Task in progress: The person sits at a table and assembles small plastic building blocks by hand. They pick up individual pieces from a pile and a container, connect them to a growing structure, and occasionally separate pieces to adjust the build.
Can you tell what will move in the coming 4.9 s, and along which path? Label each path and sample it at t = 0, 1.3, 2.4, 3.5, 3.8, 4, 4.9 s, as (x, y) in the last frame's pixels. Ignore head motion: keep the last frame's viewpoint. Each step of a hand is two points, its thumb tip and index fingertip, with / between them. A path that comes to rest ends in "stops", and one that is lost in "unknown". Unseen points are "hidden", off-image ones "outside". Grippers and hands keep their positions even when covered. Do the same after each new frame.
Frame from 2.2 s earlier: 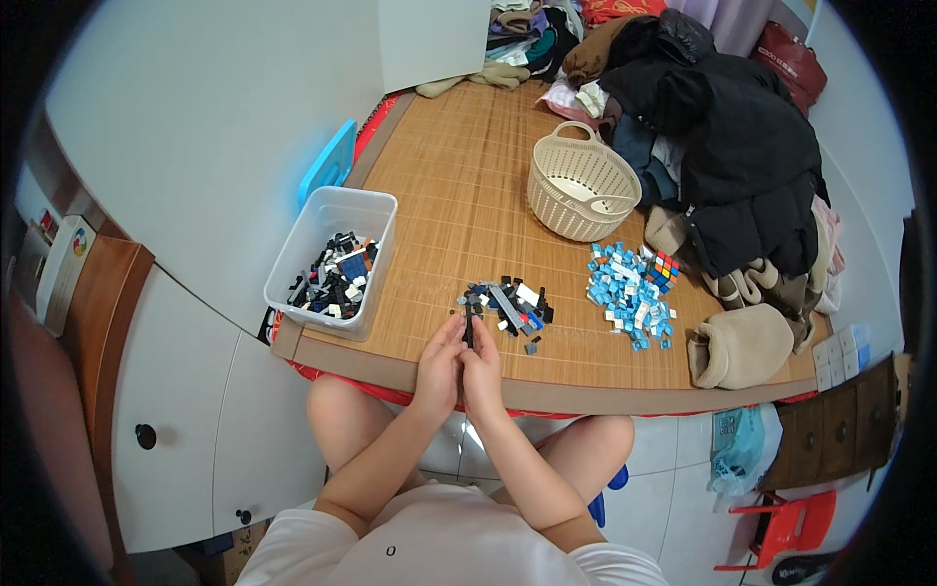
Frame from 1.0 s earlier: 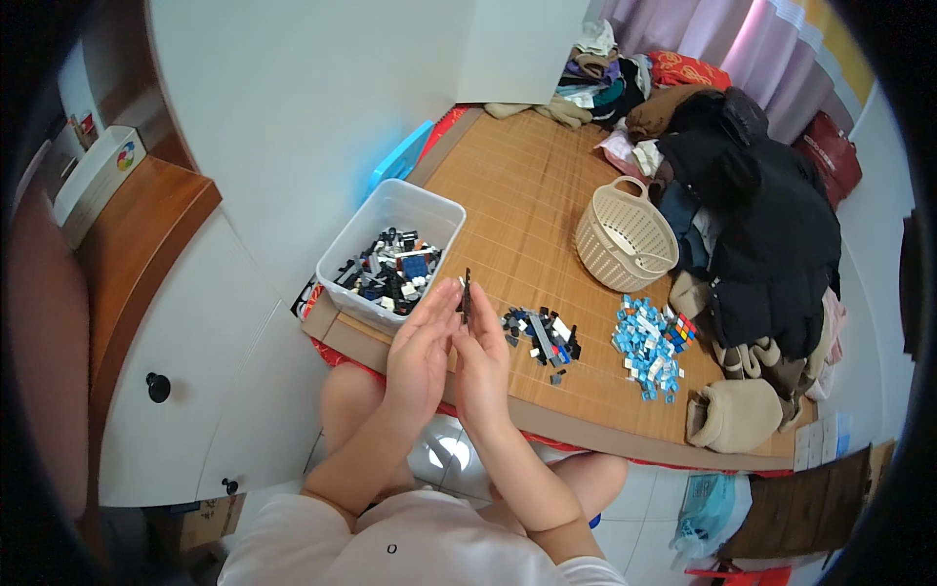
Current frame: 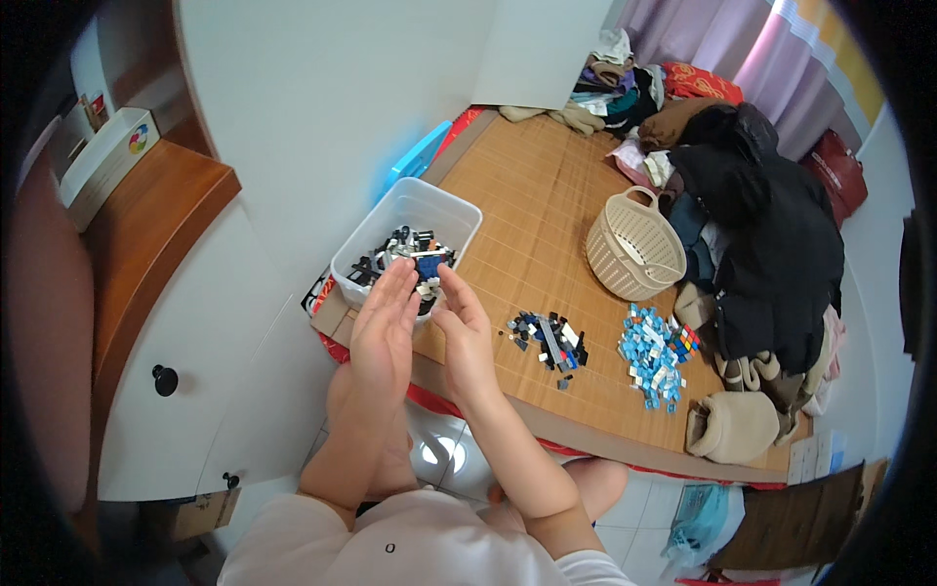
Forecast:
bunch of small black and white bricks: hidden (516, 342) (512, 345) (519, 338) (498, 320) (463, 297) hidden
left hand: (393, 298)/(400, 262) (509, 350)/(517, 324) (506, 348)/(510, 325) (506, 350)/(512, 324) (482, 337)/(490, 304) (445, 315)/(452, 278) (376, 281)/(384, 244)
right hand: (438, 310)/(443, 269) (509, 362)/(524, 337) (510, 358)/(519, 334) (519, 360)/(533, 328) (500, 346)/(515, 309) (466, 324)/(478, 280) (433, 305)/(440, 258)

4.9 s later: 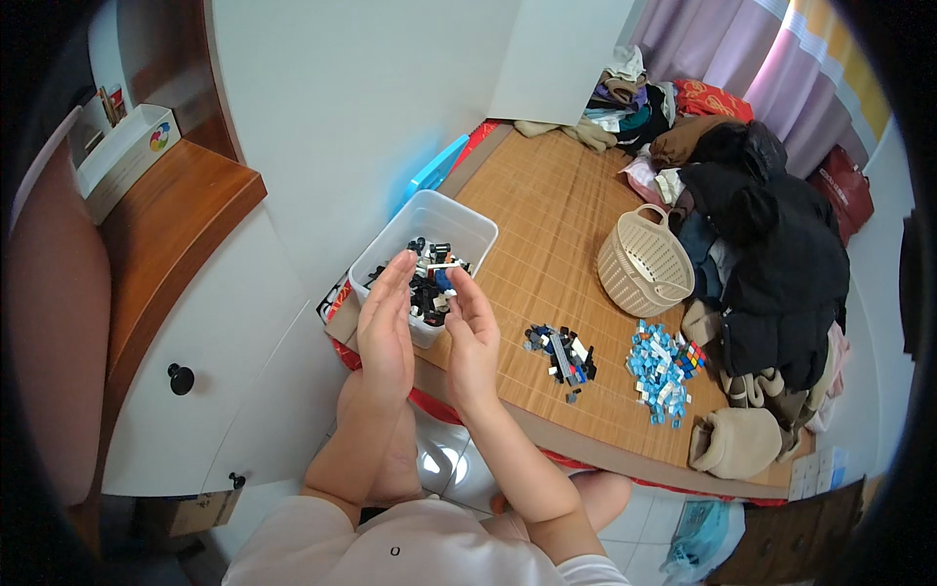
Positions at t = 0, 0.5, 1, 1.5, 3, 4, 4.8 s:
small dark gray brick: (571, 397) (571, 397) (571, 397) (571, 396) (562, 389) (507, 321) hidden
left hand: (396, 291)/(403, 255) (482, 338)/(496, 309) (542, 389)/(545, 369) (546, 384)/(548, 361) (547, 386)/(555, 372) (473, 335)/(487, 304) (384, 290)/(394, 256)
right hand: (450, 316)/(458, 271) (508, 351)/(517, 318) (576, 412)/(594, 390) (559, 403)/(583, 380) (545, 402)/(566, 377) (530, 343)/(520, 310) (463, 290)/(447, 264)

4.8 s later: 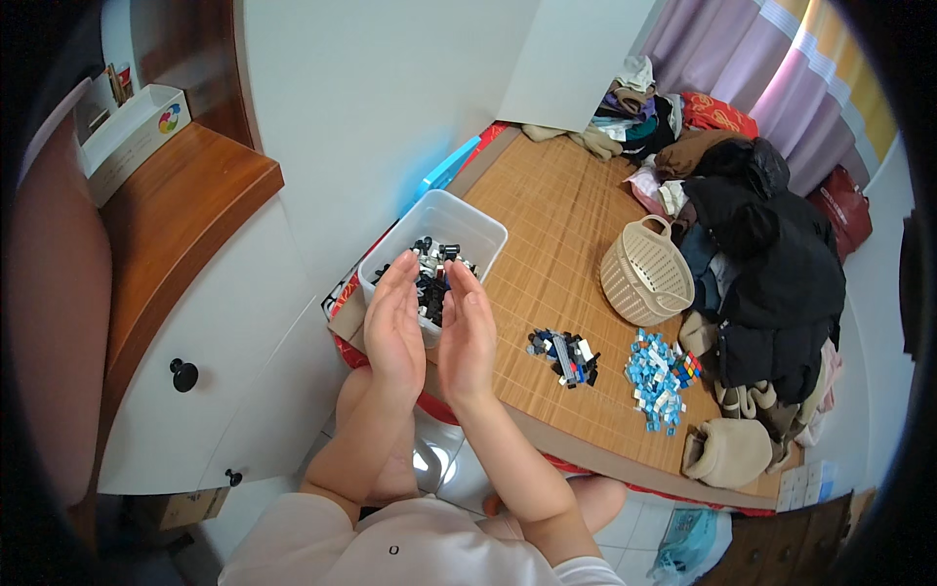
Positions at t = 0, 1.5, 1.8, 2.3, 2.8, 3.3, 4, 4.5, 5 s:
pile of black, gray and white bricks: (567, 356) (559, 348) (547, 364) (556, 373) stops
small black brick: hidden hidden hidden hidden (521, 376) (522, 374) (525, 377) (531, 366) (480, 297)
long gray plate: (564, 359) (558, 352) (543, 370) (547, 383) stops
left hand: (395, 289)/(405, 255) (554, 343)/(553, 327) (540, 358)/(551, 339) (506, 363)/(518, 350) (500, 379)/(520, 364) (506, 386)/(520, 367) (513, 386)/(522, 371) (514, 383)/(526, 361) (459, 328)/(473, 293)
right hand: (475, 293)/(459, 265) (567, 352)/(581, 341) (555, 365)/(562, 348) (521, 419)/(537, 396) (507, 404)/(527, 376) (511, 396)/(526, 373) (515, 398)/(530, 374) (519, 398)/(538, 363) (474, 340)/(489, 294)

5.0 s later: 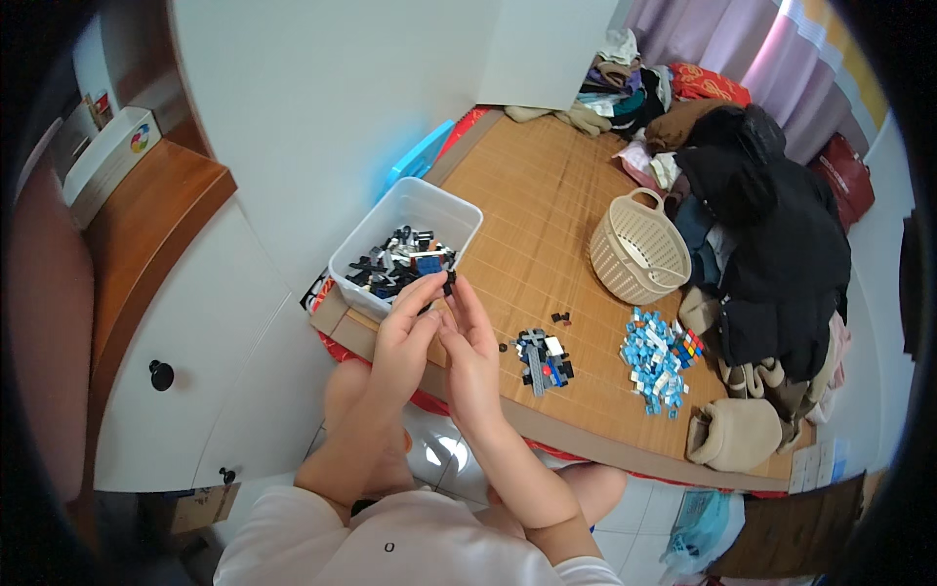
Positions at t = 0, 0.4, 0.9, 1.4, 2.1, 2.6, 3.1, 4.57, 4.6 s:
long gray plate: (534, 369) (534, 369) (534, 369) (532, 366) (534, 370) (531, 371) (527, 368) (404, 288) (405, 289)
left hand: (431, 316)/(443, 279) (379, 293)/(381, 254) (430, 328)/(437, 284) (514, 391)/(523, 363) (518, 397)/(522, 371) (520, 398)/(526, 372) (521, 400)/(528, 373) (381, 306)/(375, 264) (382, 307)/(377, 265)
right hand: (445, 327)/(459, 279) (399, 307)/(404, 259) (452, 340)/(455, 297) (521, 404)/(536, 373) (523, 407)/(540, 380) (524, 403)/(537, 376) (519, 403)/(533, 376) (426, 320)/(434, 275) (427, 321)/(435, 276)

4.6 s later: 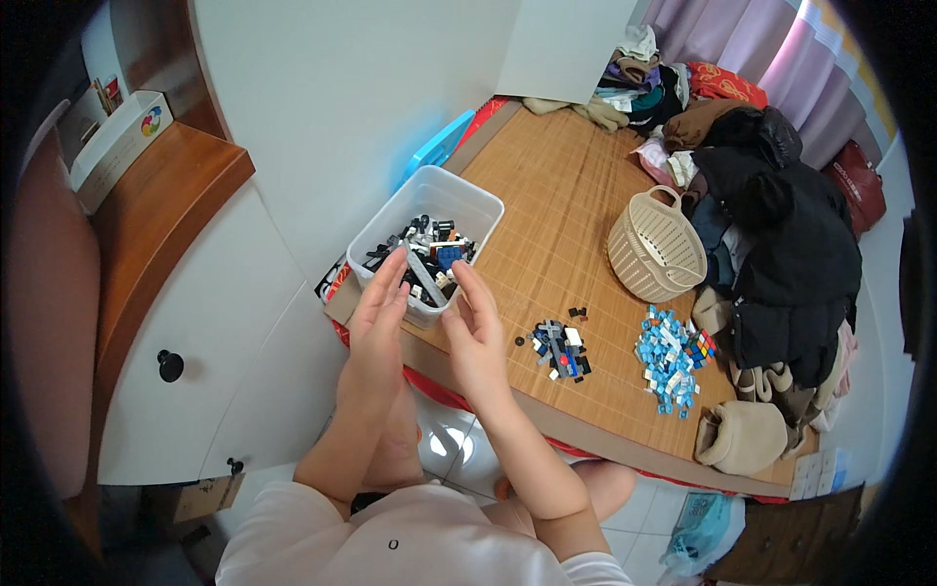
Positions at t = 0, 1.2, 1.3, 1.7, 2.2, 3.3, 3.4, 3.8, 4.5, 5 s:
bunch of white, gray and round black pieces: hidden (531, 347) (531, 347) (532, 348) (533, 350) (534, 359) (538, 361) (542, 358) (536, 362) (518, 308)
left hand: (403, 296)/(398, 253) (509, 351)/(513, 323) (511, 351)/(517, 326) (525, 360)/(531, 337) (530, 358)/(538, 337) (528, 363)/(531, 344) (532, 365)/(534, 346) (530, 365)/(536, 342) (523, 363)/(527, 347) (493, 323)/(504, 294)
right hand: (448, 312)/(457, 266) (518, 379)/(546, 352) (516, 377)/(544, 350) (518, 370)/(538, 347) (522, 370)/(542, 344) (528, 372)/(540, 349) (531, 375)/(545, 353) (534, 376)/(549, 350) (528, 380)/(543, 354) (506, 346)/(533, 302)

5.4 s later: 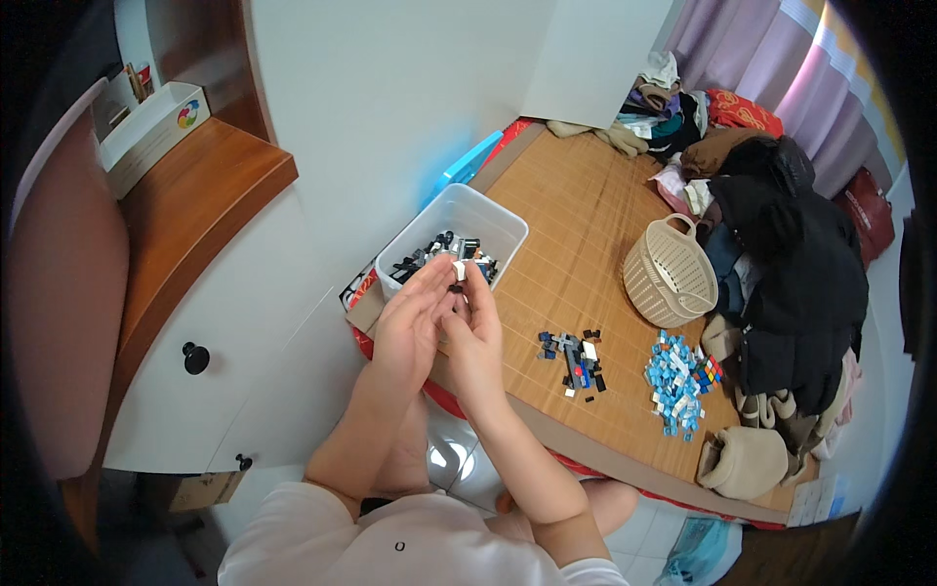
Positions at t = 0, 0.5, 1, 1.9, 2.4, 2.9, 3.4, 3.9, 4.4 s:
small dark blue brick: (545, 337) (545, 337) (545, 337) (542, 358) (544, 361) (547, 362) (554, 360) (539, 323) (444, 270)
left hand: (431, 293)/(445, 259) (421, 290)/(430, 254) (521, 337)/(532, 316) (525, 365)/(545, 347) (535, 368)/(543, 347) (541, 369)/(548, 349) (546, 372)/(555, 352) (523, 351)/(532, 316) (422, 283)/(425, 253)
right hand: (449, 307)/(470, 265) (458, 319)/(477, 271) (530, 376)/(553, 348) (535, 379)/(556, 355) (533, 378)/(552, 355) (535, 378)/(551, 355) (540, 384)/(558, 357) (523, 362)/(546, 321) (442, 304)/(461, 257)

